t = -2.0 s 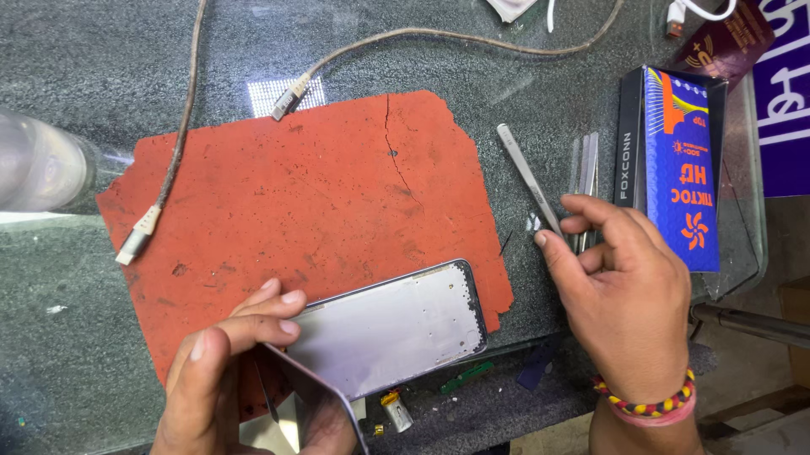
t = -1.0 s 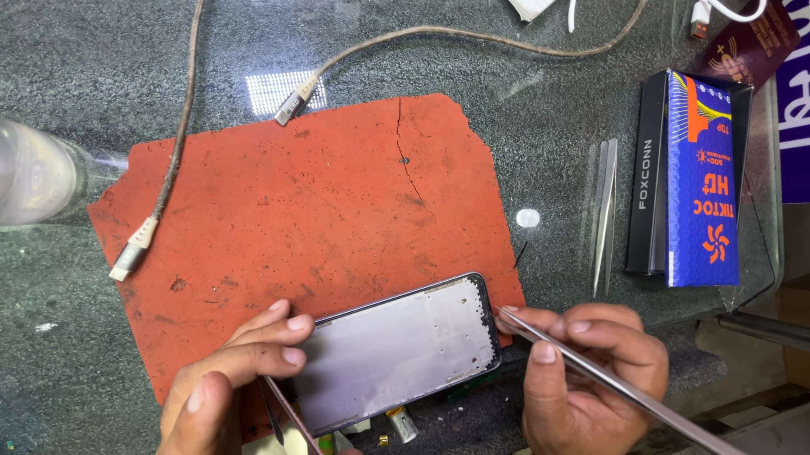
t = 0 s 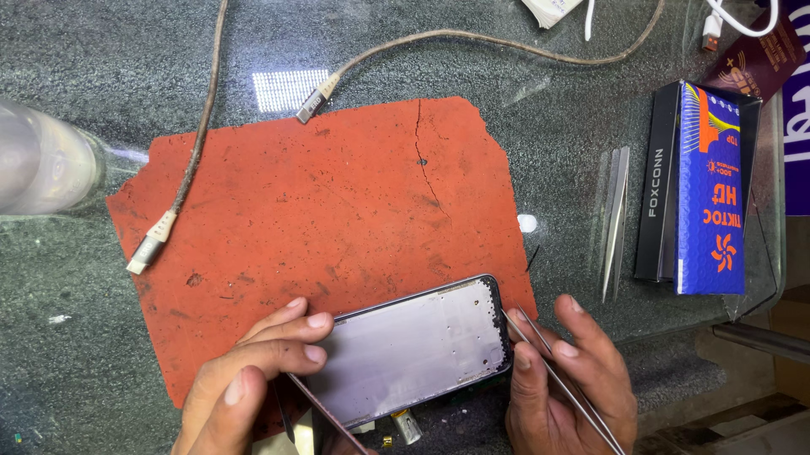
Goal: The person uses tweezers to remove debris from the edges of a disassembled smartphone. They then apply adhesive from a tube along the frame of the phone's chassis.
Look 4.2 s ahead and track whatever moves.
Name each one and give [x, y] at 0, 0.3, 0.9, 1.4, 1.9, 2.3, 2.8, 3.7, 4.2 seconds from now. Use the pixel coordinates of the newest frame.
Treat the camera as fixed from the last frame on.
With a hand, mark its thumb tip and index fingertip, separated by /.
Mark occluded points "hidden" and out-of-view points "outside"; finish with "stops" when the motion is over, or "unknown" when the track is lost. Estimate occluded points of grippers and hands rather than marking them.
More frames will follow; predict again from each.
silver metal tweezers: [576, 394] [575, 397] [678, 340] [577, 278] [621, 281] [586, 295] [570, 229] [572, 257] [572, 257]
phone display panel with silver back: [320, 417] [319, 417] [318, 417] [338, 424] [333, 425] [335, 425] [335, 429] [342, 439] [334, 430]
tiny thin black strip: [533, 258] [533, 258] [533, 258] [535, 266] [536, 276] [518, 287] [520, 287] [531, 325] [517, 319]
left hand: [237, 375]/[291, 354] [237, 379]/[290, 355] [236, 368]/[305, 356] [250, 392]/[281, 344] [250, 393]/[275, 347] [254, 393]/[276, 346] [258, 402]/[272, 351] [294, 410]/[272, 347] [248, 391]/[287, 350]
right hand: [530, 352]/[562, 337] [533, 362]/[571, 356] [644, 300]/[643, 284] [533, 274]/[541, 257] [563, 285]/[556, 281] [546, 291]/[544, 279] [563, 289]/[581, 271] [547, 337]/[534, 335] [531, 330]/[538, 327]

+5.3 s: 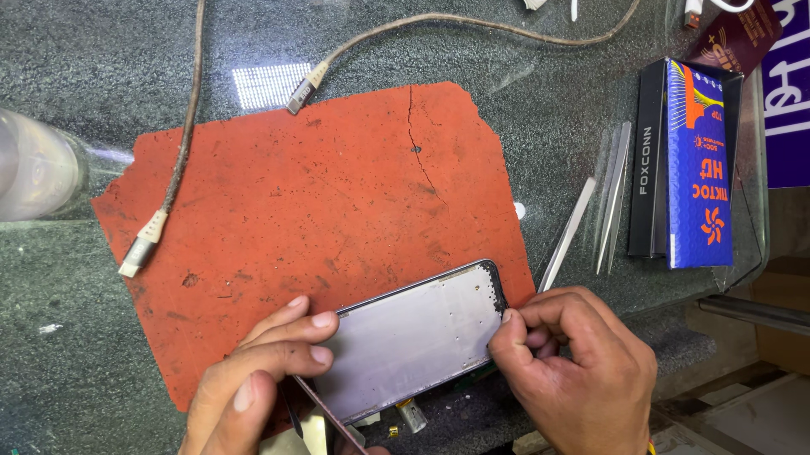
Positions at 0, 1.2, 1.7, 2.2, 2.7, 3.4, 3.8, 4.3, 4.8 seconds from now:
phone display panel with silver back: [323, 418] [293, 444] outside outside outside outside outside outside outside
open smartphone chassis: [402, 344] [400, 348] [391, 361] [422, 352] [423, 348] [431, 355] [424, 364] [419, 360] [415, 363]
tiny thin black strip: [504, 307] hidden hidden hidden hidden hidden hidden [446, 431] hidden
left hand: [330, 414]/[282, 350] [383, 449]/[218, 370] outside outside outside/[192, 450] outside outside outside outside
right hand: [509, 311]/[525, 325] [539, 331]/[559, 319] [470, 388]/[513, 336] outside/[244, 392] outside/[203, 384] outside/[210, 426] outside outside outside

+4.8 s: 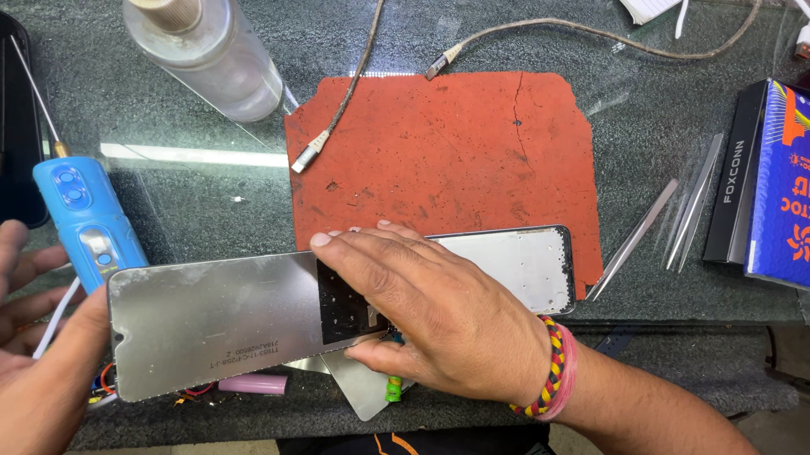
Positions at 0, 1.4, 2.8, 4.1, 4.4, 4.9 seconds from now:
phone display panel with silver back: [247, 321] [261, 304] [260, 311] stops
blue electric glue remover tool: [92, 234] [201, 252] [219, 251] stops
left hand: [111, 294]/[3, 241] [216, 374]/[69, 254] [526, 375]/[530, 341] [571, 276]/[575, 250] [573, 284]/[585, 253] [573, 288]/[586, 264]
right hand: [353, 360]/[321, 239] [340, 357]/[306, 244] [663, 277]/[748, 231] [601, 288]/[613, 278] [597, 302]/[610, 293] [591, 305]/[609, 298]

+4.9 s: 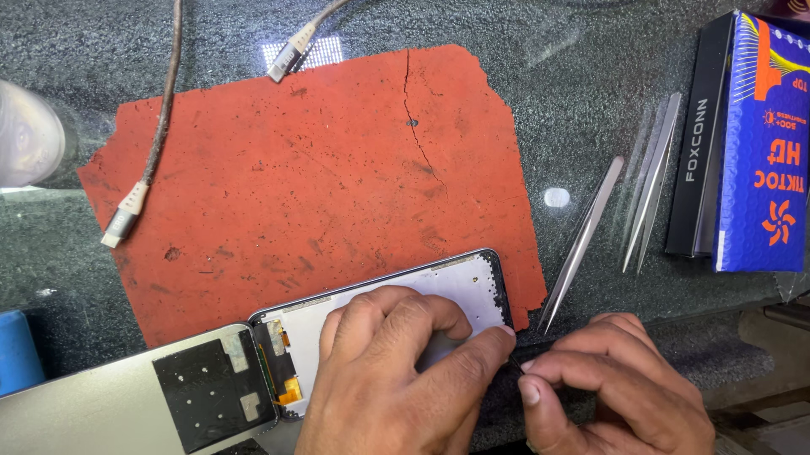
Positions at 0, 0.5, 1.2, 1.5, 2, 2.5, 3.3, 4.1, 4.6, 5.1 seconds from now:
left hand: [487, 375]/[501, 344] [485, 373]/[499, 346] [483, 354]/[500, 330] [476, 345]/[494, 308] [494, 345]/[488, 298] [504, 346]/[497, 291] [496, 347]/[495, 299] [494, 350]/[498, 287] [492, 355]/[498, 291] [493, 359]/[498, 294]
right hand: [518, 373]/[539, 362] [512, 370]/[536, 357] [516, 364]/[541, 358] [518, 344]/[542, 341] [505, 329]/[531, 329] [501, 322]/[529, 327] [504, 321]/[528, 320] [503, 334]/[529, 323] [491, 353]/[515, 335] [489, 346]/[517, 327]

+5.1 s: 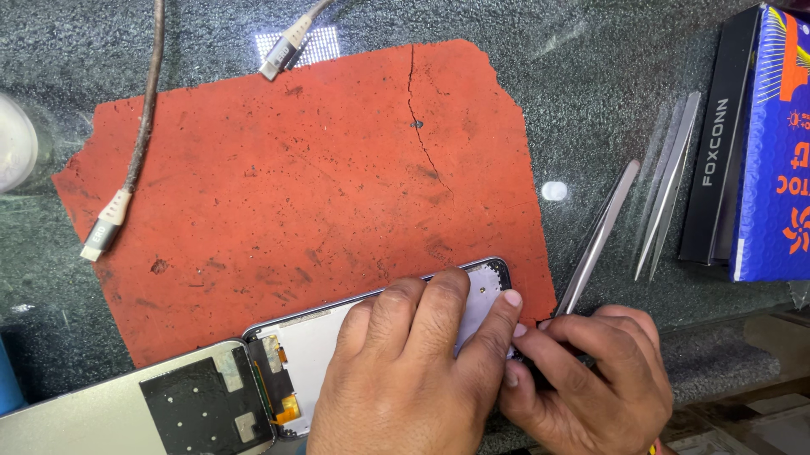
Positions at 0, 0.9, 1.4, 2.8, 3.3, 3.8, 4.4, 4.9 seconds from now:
left hand: [502, 369]/[507, 300] [496, 371]/[500, 306] [502, 376]/[504, 309] [485, 367]/[494, 313] [501, 375]/[500, 318] [505, 373]/[495, 317] stops
right hand: [497, 353]/[525, 334] [499, 363]/[527, 327] [494, 369]/[525, 331] [514, 372]/[537, 345] [512, 369]/[536, 345] [513, 366]/[536, 345] stops

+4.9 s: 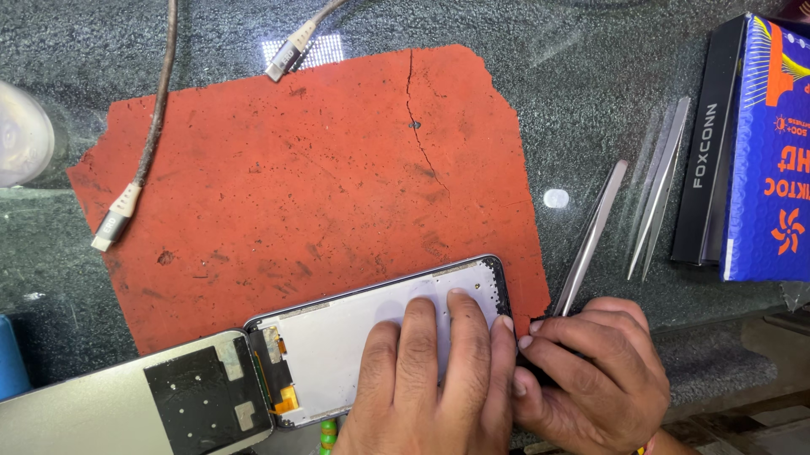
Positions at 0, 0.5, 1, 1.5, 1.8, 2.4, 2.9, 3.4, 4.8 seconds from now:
silver metal tweezers: [590, 245] [590, 245] [590, 245] [590, 245] [590, 245] [553, 227] [611, 243] [658, 351] [556, 405]
left hand: [505, 366]/[489, 318] [500, 368]/[487, 319] [498, 369]/[483, 321] [498, 369]/[478, 318] [489, 369]/[484, 324] [497, 353]/[491, 321] stops
right hand: [502, 361]/[527, 342] [510, 349]/[525, 314] [502, 351]/[515, 311] [507, 348]/[512, 302] [578, 316]/[589, 294] [575, 285]/[611, 217] [588, 293]/[611, 227] [584, 330]/[641, 323] [534, 333]/[524, 312]

